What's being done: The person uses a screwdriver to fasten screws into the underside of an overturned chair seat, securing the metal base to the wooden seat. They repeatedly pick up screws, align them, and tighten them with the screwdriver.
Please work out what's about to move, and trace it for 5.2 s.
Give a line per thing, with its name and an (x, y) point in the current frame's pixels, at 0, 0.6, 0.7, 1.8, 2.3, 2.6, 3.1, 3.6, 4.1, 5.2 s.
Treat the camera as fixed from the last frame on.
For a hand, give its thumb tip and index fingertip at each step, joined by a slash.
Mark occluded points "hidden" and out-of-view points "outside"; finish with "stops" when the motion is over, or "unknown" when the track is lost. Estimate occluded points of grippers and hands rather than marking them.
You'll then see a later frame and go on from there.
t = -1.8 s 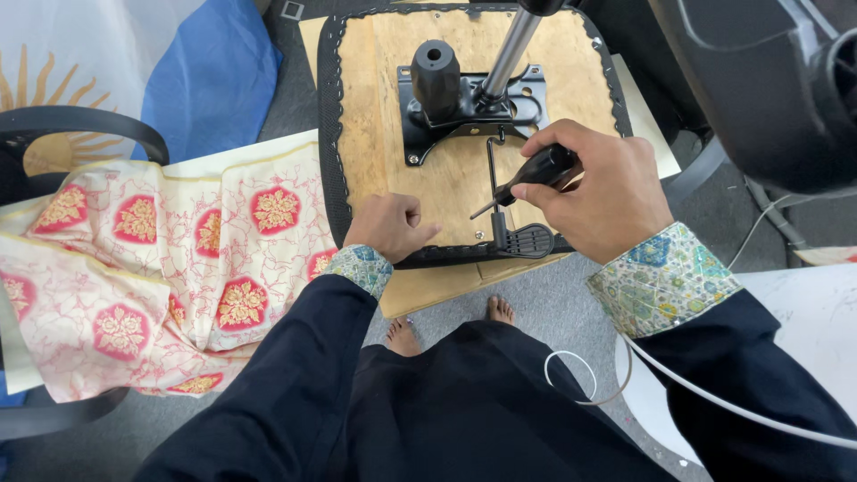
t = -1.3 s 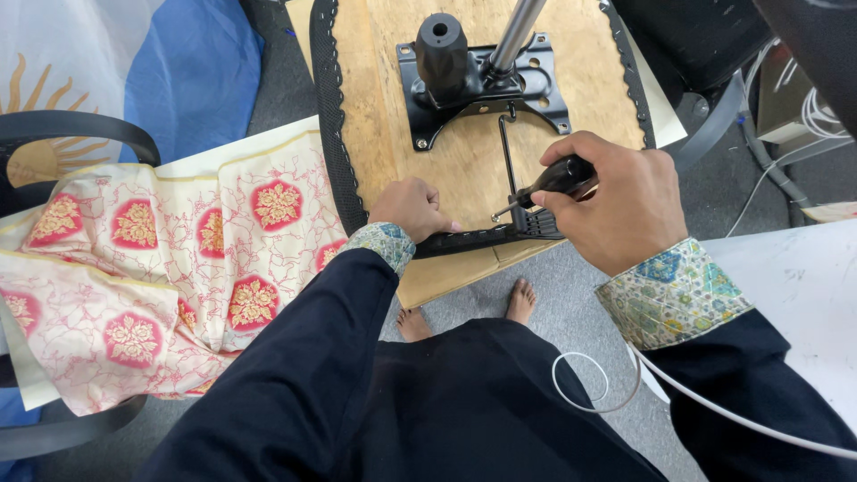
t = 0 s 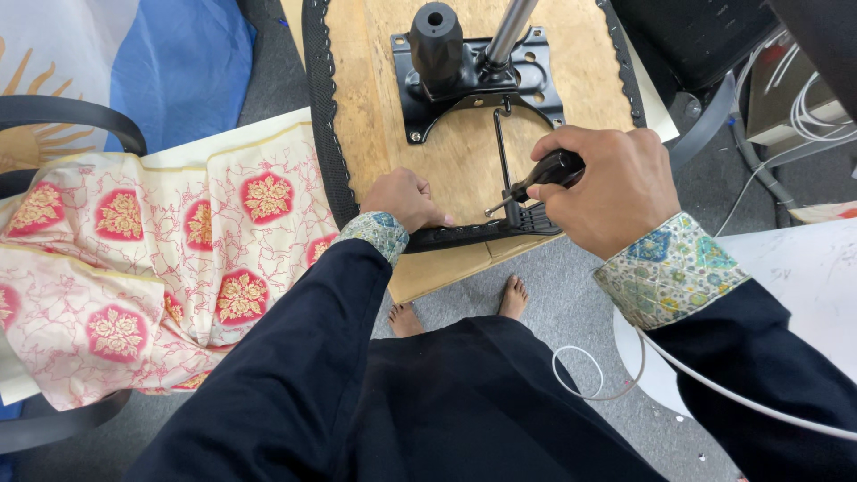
black-handled screwdriver: (534, 183) (527, 180) (526, 181) (524, 188) (524, 196) (528, 186) (524, 183) (525, 172) (515, 175) (496, 144)
right hand: (537, 188)/(541, 156) (521, 173)/(554, 159) (522, 172)/(554, 160) (525, 168)/(568, 161) (527, 160)/(579, 179) (517, 199)/(538, 124) (526, 171)/(563, 168) (527, 180)/(538, 137) (521, 164)/(539, 149) (464, 149)/(472, 130)

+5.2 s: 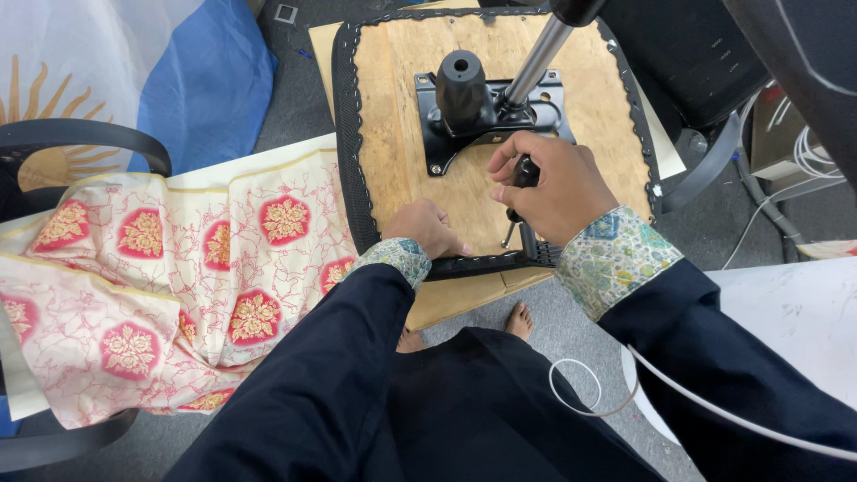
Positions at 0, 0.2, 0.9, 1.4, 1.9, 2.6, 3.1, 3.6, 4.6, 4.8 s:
black-handled screwdriver: (521, 187) (521, 199) (545, 196) (545, 212) (554, 223) (490, 225) (513, 215) (550, 212) (729, 177) (733, 176)
left hand: (465, 254)/(438, 245) (464, 254)/(438, 247) (467, 256)/(439, 250) (464, 244)/(436, 250) (395, 225)/(367, 253) (399, 257)/(378, 284) (392, 294)/(394, 245) (414, 266)/(404, 234) (567, 213)/(542, 235) (571, 208)/(553, 241)
right hand: (490, 191)/(498, 173) (487, 181)/(524, 180) (554, 165)/(551, 144) (524, 201)/(553, 180) (540, 171)/(557, 183) (505, 196)/(525, 182) (537, 181)/(550, 178) (592, 165)/(598, 170) (779, 136)/(769, 142) (772, 141)/(775, 142)

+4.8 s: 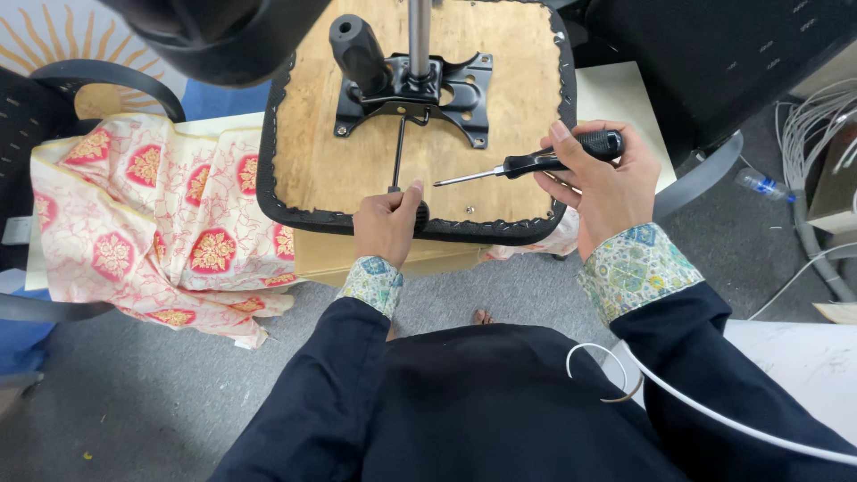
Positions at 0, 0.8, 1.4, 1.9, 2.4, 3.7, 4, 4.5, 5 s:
black-handled screwdriver: (529, 163) (602, 157) (602, 167) (616, 152) (612, 203) (601, 227) (604, 238) (628, 234) (619, 178)
handful of metal screws: hidden hidden (466, 249) (462, 207) (464, 183) hidden hidden hidden hidden
metal screw: hidden hidden hidden hidden hidden (546, 138) (550, 150) (553, 174) (555, 191)
left hand: (417, 183)/(411, 215) (377, 243)/(391, 259) (448, 213)/(475, 202) (442, 173)/(471, 143) (431, 144)/(468, 108) (492, 127)/(528, 127) (551, 150)/(562, 154) (552, 194)/(547, 186) (524, 205)/(513, 184)
right hand: (559, 129)/(577, 133) (650, 108)/(663, 118) (686, 115)/(654, 149) (702, 97)/(676, 117) (577, 134)/(580, 129) (584, 143)/(549, 129) (571, 164)/(562, 153) (561, 186)/(564, 182) (569, 195)/(581, 189)

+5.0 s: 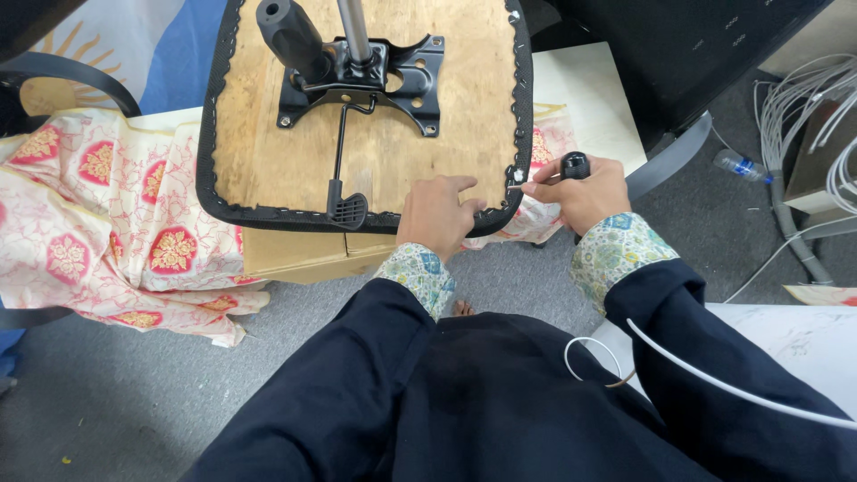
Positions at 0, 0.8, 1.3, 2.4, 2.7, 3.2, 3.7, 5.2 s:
black-handled screwdriver: (576, 171) (536, 177) (517, 184) (601, 146) (594, 158) (588, 162) (578, 160) (557, 144)
metal screw: (516, 186) (503, 202) stops
left hand: (481, 200)/(471, 179) (476, 223)/(465, 208) stops
right hand: (527, 189)/(539, 183) (510, 198)/(520, 193) (501, 198)/(505, 193) (608, 115)/(650, 94) (598, 137)/(646, 116) (583, 153)/(635, 130) (570, 151)/(619, 126) (567, 108)/(600, 93)

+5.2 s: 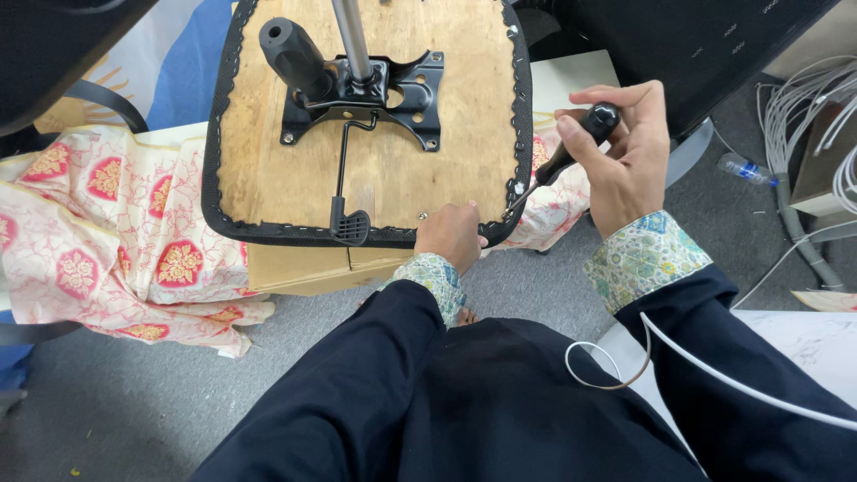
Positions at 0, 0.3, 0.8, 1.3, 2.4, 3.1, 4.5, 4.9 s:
black-handled screwdriver: (560, 161) (569, 169) (567, 162) (555, 181) (558, 175) (543, 170) (549, 162) (554, 175)
left hand: (484, 240)/(469, 219) (485, 240)/(469, 221) (484, 241)/(468, 222) (483, 242)/(471, 221) (483, 242)/(470, 220) (483, 244)/(467, 226) (486, 246)/(469, 232) (487, 248)/(468, 237)
right hand: (570, 125)/(603, 110) (563, 108)/(611, 104) (575, 136)/(595, 102) (531, 141)/(570, 135) (542, 123)/(571, 124) (524, 138)/(568, 123) (553, 129)/(563, 113) (542, 122)/(573, 123)

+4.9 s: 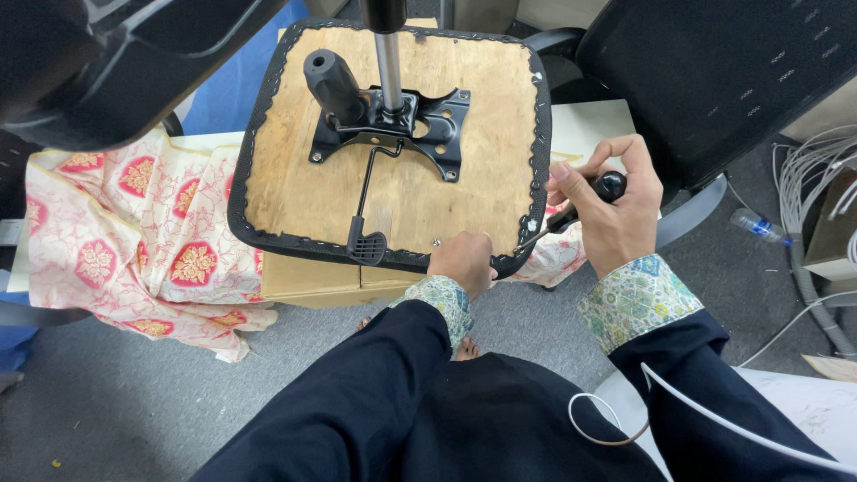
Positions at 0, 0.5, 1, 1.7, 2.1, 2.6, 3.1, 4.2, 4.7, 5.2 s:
right hand: (561, 164)/(590, 167) (559, 179)/(572, 165) (554, 175)/(575, 175) (542, 170)/(571, 170) (566, 172)/(577, 162) (563, 170)/(587, 175) (547, 183)/(587, 175) (555, 173)/(580, 176) (563, 177)/(581, 170) (555, 180)/(579, 184)

